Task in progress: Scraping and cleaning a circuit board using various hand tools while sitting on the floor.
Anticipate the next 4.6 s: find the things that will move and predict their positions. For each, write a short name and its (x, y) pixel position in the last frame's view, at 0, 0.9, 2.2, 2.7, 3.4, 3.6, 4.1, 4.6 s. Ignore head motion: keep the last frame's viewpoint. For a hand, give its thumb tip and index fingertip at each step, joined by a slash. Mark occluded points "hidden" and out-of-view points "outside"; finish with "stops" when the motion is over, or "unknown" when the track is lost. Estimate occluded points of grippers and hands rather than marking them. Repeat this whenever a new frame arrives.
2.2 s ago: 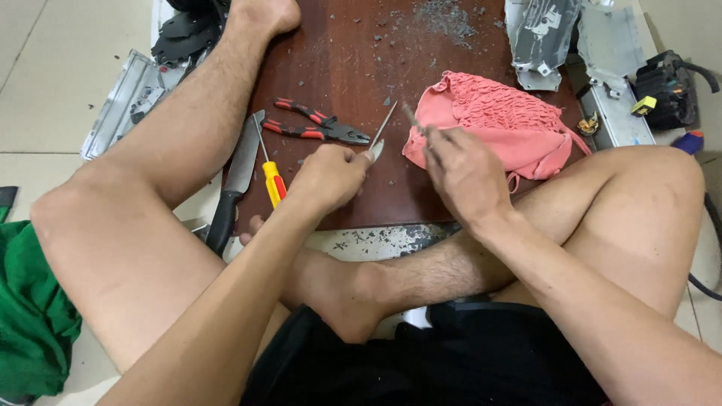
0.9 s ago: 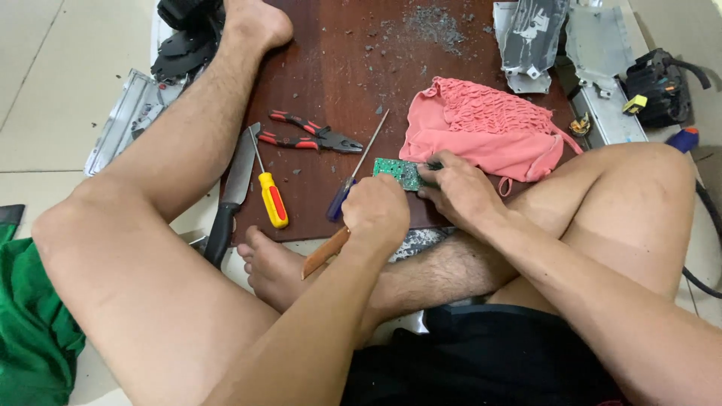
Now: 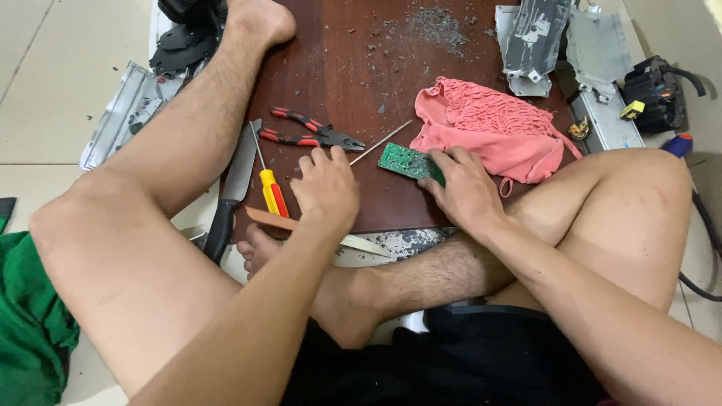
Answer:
blue-handled screwdriver: (354, 162) (368, 225) (384, 232) (393, 218) (370, 231) (369, 231) (382, 239) (366, 229)
left hand: (352, 182)/(332, 164) (368, 234)/(375, 217) (396, 232)/(399, 214) (398, 237)/(391, 207) (371, 250)/(379, 221) (369, 253)/(380, 223) (392, 277)/(389, 230) (369, 253)/(380, 217)

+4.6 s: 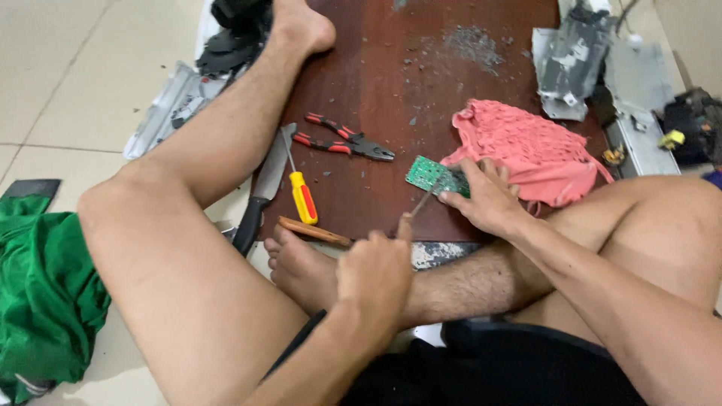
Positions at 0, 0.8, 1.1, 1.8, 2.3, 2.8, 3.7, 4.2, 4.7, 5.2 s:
green circuit board: (447, 182) (445, 183) (451, 182) (450, 180) (448, 180) (446, 180) (465, 180) stops
blue-handled screwdriver: (406, 221) (424, 226) (414, 220) (426, 218) (417, 224) (380, 206) (391, 185) stops
yellow and red screwdriver: (296, 177) (296, 177) (296, 177) (296, 177) (296, 177) (296, 177) (296, 177) (291, 159) (396, 191) (410, 193)
left hand: (392, 253)/(405, 219) (434, 250)/(427, 226) (406, 247)/(414, 217) (437, 245)/(432, 224) (417, 226)/(417, 215) (385, 220)/(376, 204) (390, 254)/(385, 234) (327, 180)/(291, 159) (399, 198)/(399, 190) (413, 204)/(418, 191)
right hand: (446, 196)/(452, 171) (447, 198)/(453, 173) (449, 197)/(457, 171) (451, 194)/(458, 169) (446, 195)/(456, 171) (440, 196)/(447, 175) (466, 172)/(469, 169) (460, 176)/(474, 168) (458, 180)/(467, 169) (459, 180)/(468, 171)

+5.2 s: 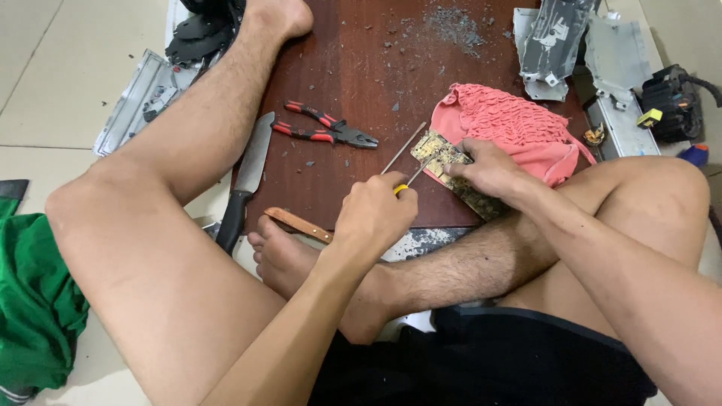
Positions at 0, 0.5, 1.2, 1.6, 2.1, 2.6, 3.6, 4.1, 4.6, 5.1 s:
green circuit board: (453, 175) (454, 176) (453, 176) (453, 176) (452, 178) (451, 177) (440, 164) (439, 176) stops
yellow and red screwdriver: (400, 189) (407, 190) (409, 202) (410, 202) (411, 204) (413, 204) (395, 204) (407, 222) (411, 211) (410, 212)
left hand: (403, 199)/(407, 185) (409, 197)/(414, 184) (411, 211)/(417, 198) (411, 210)/(415, 199) (413, 211)/(417, 201) (414, 212)/(418, 202) (396, 207)/(395, 200) (407, 233)/(409, 223) (411, 219)/(415, 212) (409, 223)/(413, 217)
right hand: (448, 172)/(457, 162) (446, 174)/(453, 160) (449, 173)/(456, 164) (446, 180)/(457, 170) (444, 180)/(455, 171) (440, 179)/(448, 169) (444, 178)/(447, 158) (443, 193)/(449, 170) stops

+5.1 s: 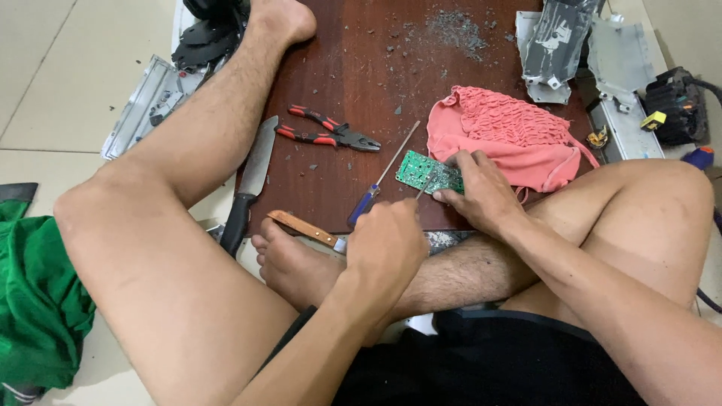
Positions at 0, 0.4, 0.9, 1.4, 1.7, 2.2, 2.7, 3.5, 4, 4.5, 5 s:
green circuit board: (438, 176) (437, 178) (446, 172) (447, 175) (446, 174) (449, 184) (454, 183) (452, 181) (476, 125) (574, 101) (563, 136)
small knife with wooden handle: (333, 241) (333, 241) (333, 241) (332, 250) (342, 211) (388, 202) (374, 199) (407, 202) (389, 175) (421, 171) (434, 183)
yellow and red screwdriver: (408, 212) (342, 176) (318, 166) stops
left hand: (407, 223)/(412, 217) (346, 198)/(345, 171) (390, 243)/(391, 225) (329, 247)/(335, 244) (347, 220)/(349, 207) (416, 190)/(388, 197) (391, 194)/(389, 204) (412, 195)/(390, 210) (389, 179)/(371, 172) (417, 188)/(397, 181) (427, 203)/(410, 191)
right hand: (440, 197)/(449, 165) (438, 192)/(447, 164) (445, 190)/(438, 169) (445, 193)/(438, 170) (443, 188)/(443, 171) (443, 205)/(454, 169) (442, 204)/(452, 171) (440, 198)/(453, 167) (456, 149)/(479, 125) (551, 114)/(590, 104) (595, 145)/(597, 148)

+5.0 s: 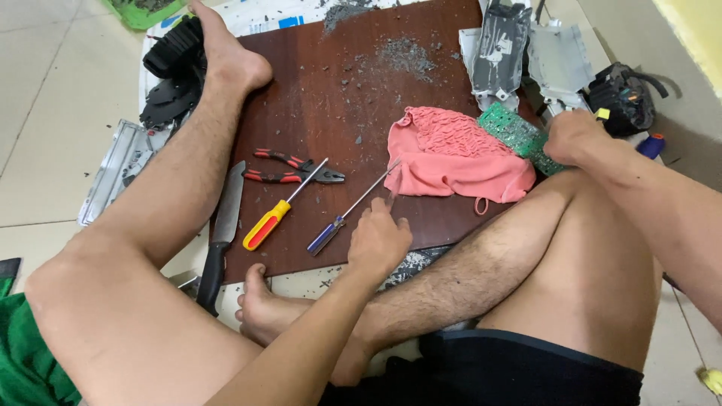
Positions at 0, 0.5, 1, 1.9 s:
left hand: (401, 223)/(384, 212) (397, 228)/(381, 215) (423, 229)/(411, 201) (404, 205)/(402, 212)
right hand: (560, 142)/(563, 145) (551, 150)/(559, 149) (425, 202)/(426, 196) (418, 210)/(419, 201)

